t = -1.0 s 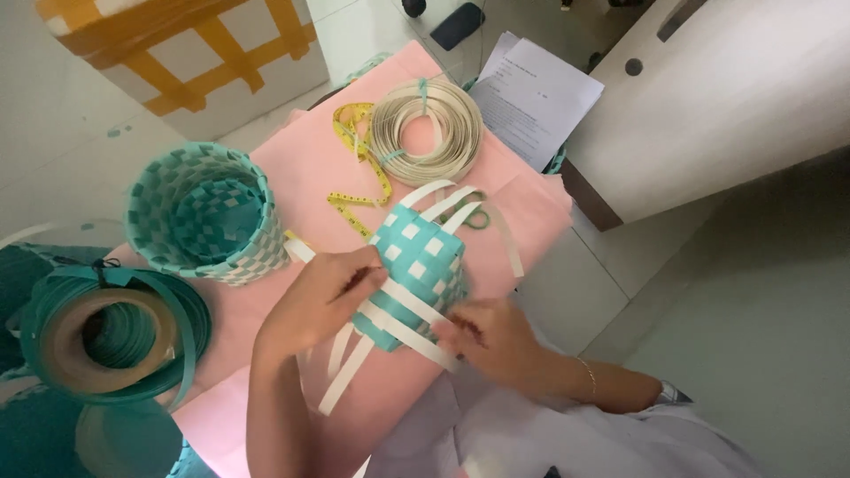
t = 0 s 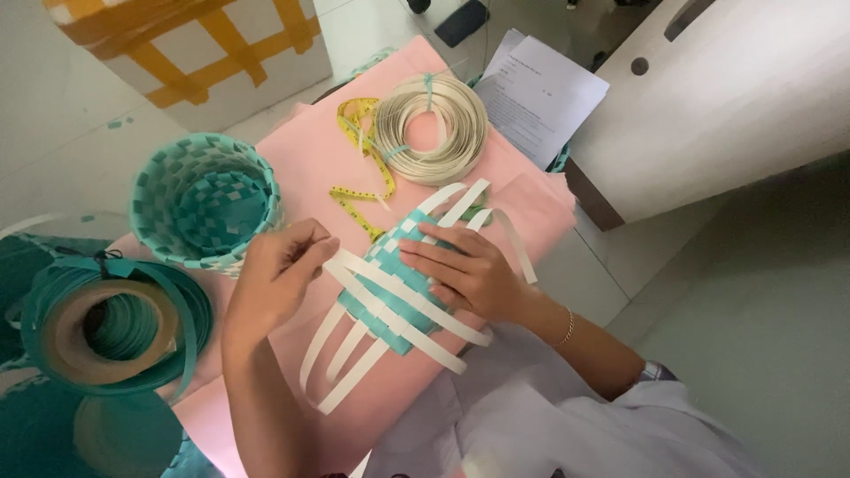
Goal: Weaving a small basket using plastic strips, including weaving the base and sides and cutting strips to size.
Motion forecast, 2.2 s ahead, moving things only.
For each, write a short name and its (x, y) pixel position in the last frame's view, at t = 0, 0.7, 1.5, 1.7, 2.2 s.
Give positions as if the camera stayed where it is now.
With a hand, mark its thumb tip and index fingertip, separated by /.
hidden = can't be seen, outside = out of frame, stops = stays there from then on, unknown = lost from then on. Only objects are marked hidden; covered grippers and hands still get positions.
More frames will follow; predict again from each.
long white plastic strip: (402, 292) (363, 265) (334, 263) (340, 266) (401, 360)
left hand: (334, 239)/(329, 268) (237, 195)/(249, 220) (178, 209)/(186, 213) (170, 242)/(187, 238) (352, 358)/(364, 373)
right hand: (426, 290)/(399, 258) (429, 289)/(403, 263) (431, 287)/(402, 264) (426, 284)/(405, 265) (438, 345)/(397, 329)

